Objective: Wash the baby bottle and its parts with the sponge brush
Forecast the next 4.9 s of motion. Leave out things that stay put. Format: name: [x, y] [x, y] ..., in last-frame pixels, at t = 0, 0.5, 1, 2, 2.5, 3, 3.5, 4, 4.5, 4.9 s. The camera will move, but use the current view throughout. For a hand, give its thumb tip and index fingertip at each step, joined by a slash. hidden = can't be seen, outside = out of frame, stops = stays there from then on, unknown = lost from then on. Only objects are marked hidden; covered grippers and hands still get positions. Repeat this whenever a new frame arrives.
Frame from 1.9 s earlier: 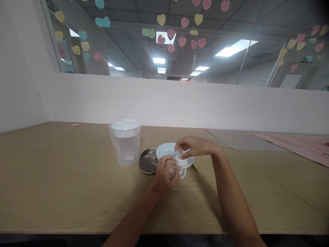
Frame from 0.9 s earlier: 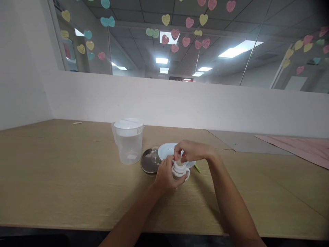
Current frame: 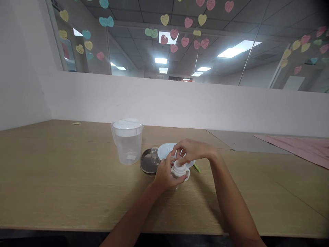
clear dome bottle cap: [155, 152] [155, 152] [155, 152] [155, 152] [155, 152] [154, 151] [154, 152] [152, 154] [162, 149] [170, 143]
left hand: [186, 176]/[176, 151] [186, 176]/[178, 157] [186, 177]/[178, 154] [187, 178]/[177, 155] [187, 179]/[174, 151] [156, 164]/[156, 149] [156, 167]/[157, 150] [153, 165]/[155, 155] [163, 155]/[159, 146] [170, 162]/[162, 146]
right hand: [180, 165]/[175, 159] [183, 160]/[175, 157] [178, 161]/[176, 155] [177, 173]/[169, 152] [172, 166]/[170, 152] [177, 164]/[170, 150] [176, 163]/[170, 150] [175, 164]/[170, 151] [166, 156]/[158, 140] [175, 154]/[167, 140]

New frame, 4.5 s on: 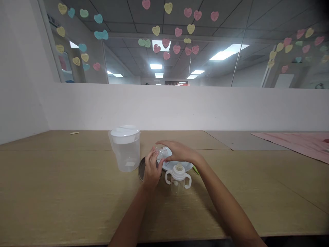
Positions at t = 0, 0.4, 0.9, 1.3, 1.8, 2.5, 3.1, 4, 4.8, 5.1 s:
clear dome bottle cap: [160, 154] [167, 148] [178, 151] [175, 158] [177, 162] [177, 163] [177, 164] [178, 163] [178, 167] [178, 167]
left hand: [161, 160]/[157, 151] [168, 166]/[160, 151] [183, 179]/[172, 153] [183, 179]/[172, 153] [182, 178]/[174, 156] [183, 179]/[174, 157] [184, 178]/[176, 167] [184, 179]/[176, 172] [185, 180]/[178, 167] [185, 180]/[178, 166]
right hand: [165, 161]/[156, 145] [173, 158]/[164, 145] [180, 162]/[172, 149] [176, 171]/[170, 151] [179, 169]/[171, 152] [180, 167]/[167, 154] [184, 166]/[173, 161] [178, 170]/[177, 158] [174, 166]/[176, 157] [174, 163]/[176, 156]

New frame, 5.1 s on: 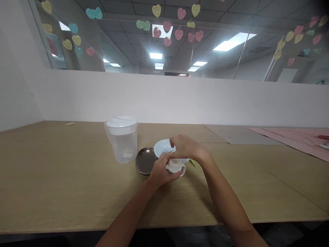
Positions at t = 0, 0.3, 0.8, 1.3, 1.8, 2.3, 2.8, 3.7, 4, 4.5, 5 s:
clear dome bottle cap: [175, 159] [175, 159] [175, 158] [176, 157] [184, 138] [176, 151] [178, 150] hidden hidden hidden hidden
white screw collar ring: [175, 165] [175, 166] [175, 165] [176, 163] [174, 163] [174, 161] [174, 162] [173, 164] [171, 162] [173, 158] [171, 150]
silicone nipple with straw: [175, 161] [175, 160] [176, 160] [176, 159] [175, 157] [175, 157] [174, 158] hidden hidden [173, 151] [172, 145]
left hand: [181, 172]/[175, 158] [180, 170]/[173, 163] [179, 170]/[175, 161] [181, 169]/[174, 161] [180, 171]/[175, 158] [180, 171]/[175, 159] [180, 171]/[174, 157] [179, 174]/[172, 155] [177, 171]/[168, 153] stops
right hand: [171, 156]/[172, 149] [168, 168]/[168, 157] [167, 170]/[165, 157] [168, 163]/[165, 149] [180, 144]/[177, 133] [170, 154]/[172, 152] [169, 144]/[172, 148] [170, 160]/[162, 152] [171, 158]/[158, 152] [170, 154]/[162, 147] [176, 142]/[166, 138]

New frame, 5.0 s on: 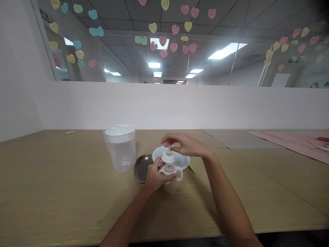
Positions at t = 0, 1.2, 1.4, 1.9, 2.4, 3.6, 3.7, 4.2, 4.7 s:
white screw collar ring: [168, 157] [171, 148] [167, 152] [169, 148] [175, 144] [152, 161] [154, 161] [156, 161] [160, 162]
silicone nipple with straw: [169, 152] [171, 143] [168, 147] [170, 144] [177, 139] [153, 157] [155, 156] [169, 150] [172, 158]
left hand: [176, 175]/[168, 160] [157, 158]/[164, 158] [158, 159]/[166, 161] [159, 158]/[164, 160] [161, 160]/[167, 161] [158, 159]/[154, 154] [160, 159]/[155, 154] [161, 160]/[158, 155] [163, 162]/[160, 159]
right hand: [173, 149]/[162, 145] [171, 140]/[168, 136] [167, 143]/[164, 139] [170, 140]/[169, 137] [179, 136]/[177, 135] [153, 157]/[154, 160] [154, 157]/[153, 161] [167, 151]/[171, 154] [175, 169]/[175, 165]

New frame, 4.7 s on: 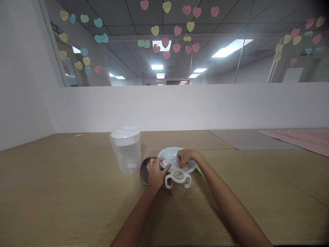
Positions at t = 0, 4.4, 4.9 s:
white screw collar ring: [166, 164] [181, 166] [181, 166]

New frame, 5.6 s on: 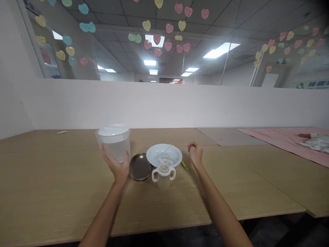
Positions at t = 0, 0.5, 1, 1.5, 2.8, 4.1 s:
clear dome bottle cap: [166, 156] [164, 155] [163, 153] [161, 151] [147, 153] [140, 161]
yellow sponge brush with green handle: [184, 165] [183, 159] [181, 158] [185, 150] [166, 149] [174, 149]
left hand: [128, 151]/[106, 145] [168, 154]/[171, 155] [169, 158]/[170, 158] [161, 150]/[163, 148] [149, 155]/[149, 153] [140, 164]/[140, 164]
right hand: [193, 147]/[188, 147] [182, 161]/[182, 163] [179, 161]/[180, 161] [185, 159]/[185, 160] [181, 158]/[177, 156] [188, 157]/[186, 158]

